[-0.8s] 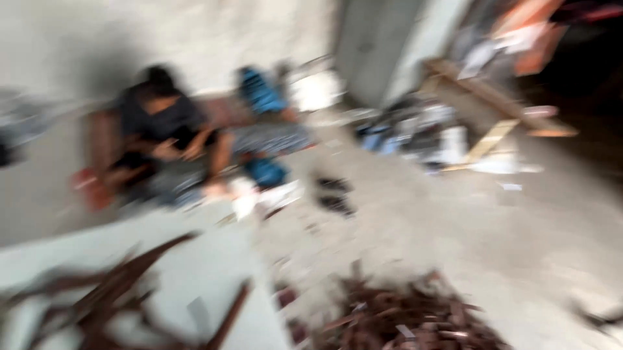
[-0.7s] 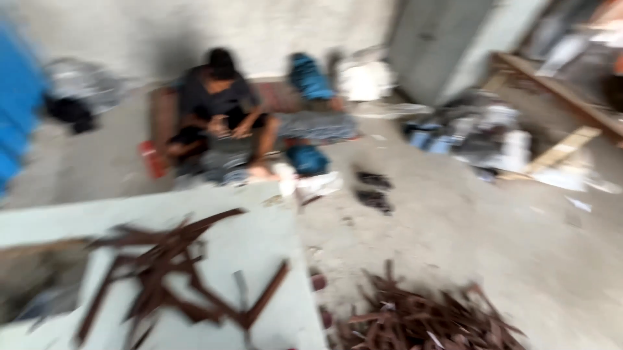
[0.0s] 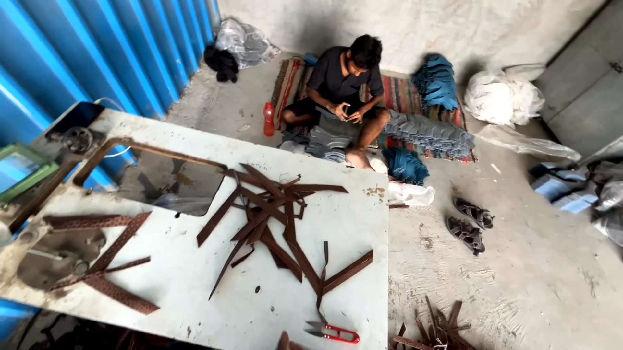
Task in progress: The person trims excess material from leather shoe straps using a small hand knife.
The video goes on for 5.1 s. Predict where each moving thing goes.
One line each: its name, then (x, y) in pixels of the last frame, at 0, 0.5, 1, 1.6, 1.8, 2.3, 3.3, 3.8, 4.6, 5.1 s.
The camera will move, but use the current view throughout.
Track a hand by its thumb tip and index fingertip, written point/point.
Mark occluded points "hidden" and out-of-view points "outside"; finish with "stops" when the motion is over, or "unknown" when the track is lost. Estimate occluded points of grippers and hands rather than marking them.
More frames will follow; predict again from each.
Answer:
brown V-shaped leather strap: (320, 289) (317, 313) (291, 338) (291, 339) (290, 341) (290, 339) (293, 336) (291, 338) stops
red-handled thread snips: (334, 332) outside hidden hidden hidden (294, 340) (292, 335) (291, 337) (286, 336) (285, 336)

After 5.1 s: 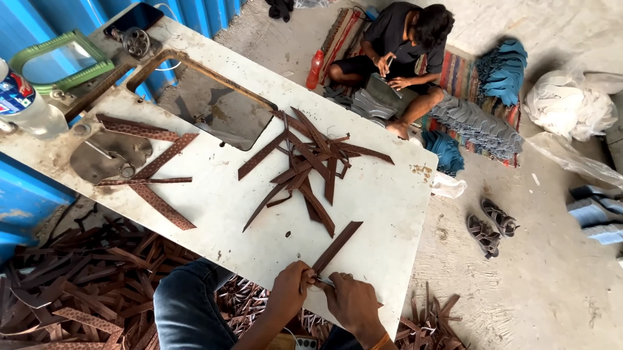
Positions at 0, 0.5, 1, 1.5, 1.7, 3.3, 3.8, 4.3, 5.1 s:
brown V-shaped leather strap: (313, 276) (312, 277) (311, 278) (307, 277) (307, 278) (244, 296) hidden hidden hidden
red-handled thread snips: (326, 283) (326, 284) (321, 283) (322, 286) (318, 285) hidden (329, 294) (328, 282) (340, 277)
brown V-shaped leather strap: (301, 180) (301, 180) (301, 180) (301, 180) (301, 180) (301, 180) (301, 180) (312, 241) (313, 270)
left hand: (310, 271)/(308, 275) (306, 274)/(304, 274) (305, 280)/(301, 277) (290, 271)/(293, 276) (290, 271)/(292, 276) unknown
right hand: (321, 283)/(333, 286) (324, 287)/(332, 285) (319, 285)/(329, 288) (317, 289)/(329, 287) (314, 288)/(325, 283) (257, 317)/(257, 302) (316, 290)/(318, 292) (320, 284)/(325, 280) (329, 279)/(333, 280)

